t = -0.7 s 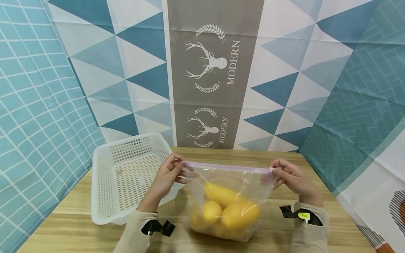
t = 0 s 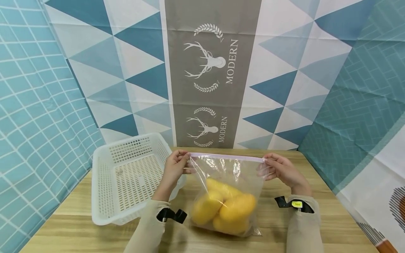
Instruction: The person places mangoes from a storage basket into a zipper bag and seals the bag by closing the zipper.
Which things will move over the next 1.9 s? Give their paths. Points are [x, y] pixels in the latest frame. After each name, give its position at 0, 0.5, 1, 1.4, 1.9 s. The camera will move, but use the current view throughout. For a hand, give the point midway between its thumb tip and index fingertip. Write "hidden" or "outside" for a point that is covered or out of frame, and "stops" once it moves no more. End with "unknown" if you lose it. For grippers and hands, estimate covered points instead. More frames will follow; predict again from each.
right hand: [262, 163] [256, 159] [253, 159] [252, 159] unknown

